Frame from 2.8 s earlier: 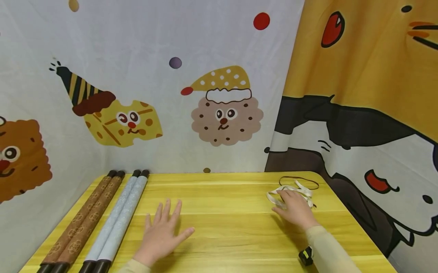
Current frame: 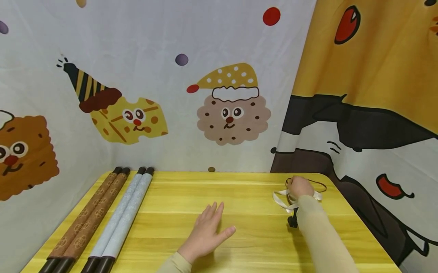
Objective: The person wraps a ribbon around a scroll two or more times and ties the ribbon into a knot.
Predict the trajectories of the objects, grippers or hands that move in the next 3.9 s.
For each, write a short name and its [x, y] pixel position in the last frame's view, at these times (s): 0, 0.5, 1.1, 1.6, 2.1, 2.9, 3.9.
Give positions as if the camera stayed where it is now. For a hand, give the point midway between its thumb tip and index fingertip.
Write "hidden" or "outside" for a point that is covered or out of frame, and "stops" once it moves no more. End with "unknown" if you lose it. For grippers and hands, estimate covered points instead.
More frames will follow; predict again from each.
brown ribbon: [309, 181] [296, 173] [300, 153] [290, 134] [271, 131] [274, 136] [255, 158]
left hand: [229, 215] [231, 209] [230, 196] [228, 193] [248, 208] [246, 198] [192, 178]
right hand: [293, 187] [302, 156] [307, 112] [315, 68] [305, 52] [301, 66] [302, 105]

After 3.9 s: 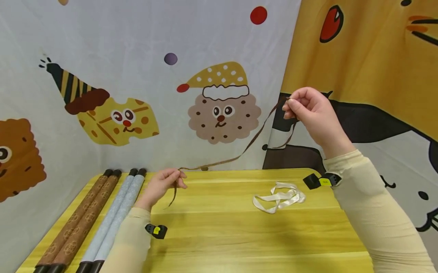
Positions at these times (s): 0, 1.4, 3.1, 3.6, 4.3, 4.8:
brown ribbon: [243, 154] [213, 213] [215, 202] stops
light blue scroll: [115, 215] [115, 215] [117, 214] [123, 211] [131, 205] [195, 206]
left hand: [184, 177] [149, 207] [126, 213] unknown
right hand: [290, 103] [265, 209] [295, 210] unknown

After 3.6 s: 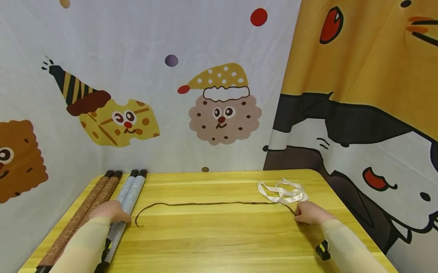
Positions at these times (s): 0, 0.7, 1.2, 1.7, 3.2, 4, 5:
brown ribbon: [216, 203] [216, 203] [217, 203] [227, 203] stops
light blue scroll: [124, 211] [132, 206] [196, 207] [215, 208] [216, 213] stops

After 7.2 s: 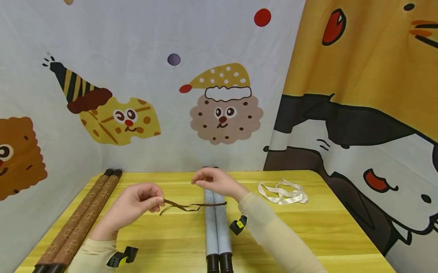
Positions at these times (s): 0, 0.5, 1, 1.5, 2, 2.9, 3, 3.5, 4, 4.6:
brown ribbon: [204, 205] [191, 206] [192, 208] [203, 203] [215, 204] [216, 204] [217, 203] [219, 194] stops
left hand: [163, 202] [168, 196] [173, 197] [179, 185] [199, 198] [207, 202] [210, 202] [214, 198] stops
right hand: [194, 183] [179, 197] [181, 200] [208, 194] [229, 196] [241, 192] [244, 189] [247, 182] [245, 178] [233, 175]

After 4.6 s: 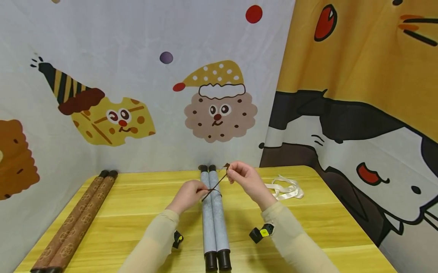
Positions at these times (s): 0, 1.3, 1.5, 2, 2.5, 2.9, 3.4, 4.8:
brown ribbon: [214, 190] [214, 189] [215, 189] [212, 191] [211, 187] [209, 191] [209, 189] [205, 184]
left hand: [209, 194] [208, 203] [207, 202] [208, 197] [206, 195] [206, 193] [207, 189] [202, 181]
right hand: [229, 173] [227, 175] [226, 175] [230, 172] [228, 160] [220, 165] [227, 178] [208, 187]

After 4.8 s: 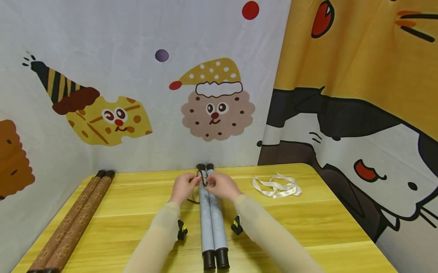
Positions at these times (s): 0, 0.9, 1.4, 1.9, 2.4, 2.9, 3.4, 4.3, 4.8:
brown ribbon: [203, 183] [204, 183] [212, 186] [214, 185] [213, 199] [213, 199] [212, 192] [210, 196] [210, 196]
left hand: [199, 180] [199, 184] [202, 185] [208, 188] [200, 191] [199, 211] [191, 202] [163, 205] [165, 206]
right hand: [206, 186] [209, 187] [221, 186] [233, 184] [237, 183] [237, 184] [239, 184] [258, 197] [259, 199]

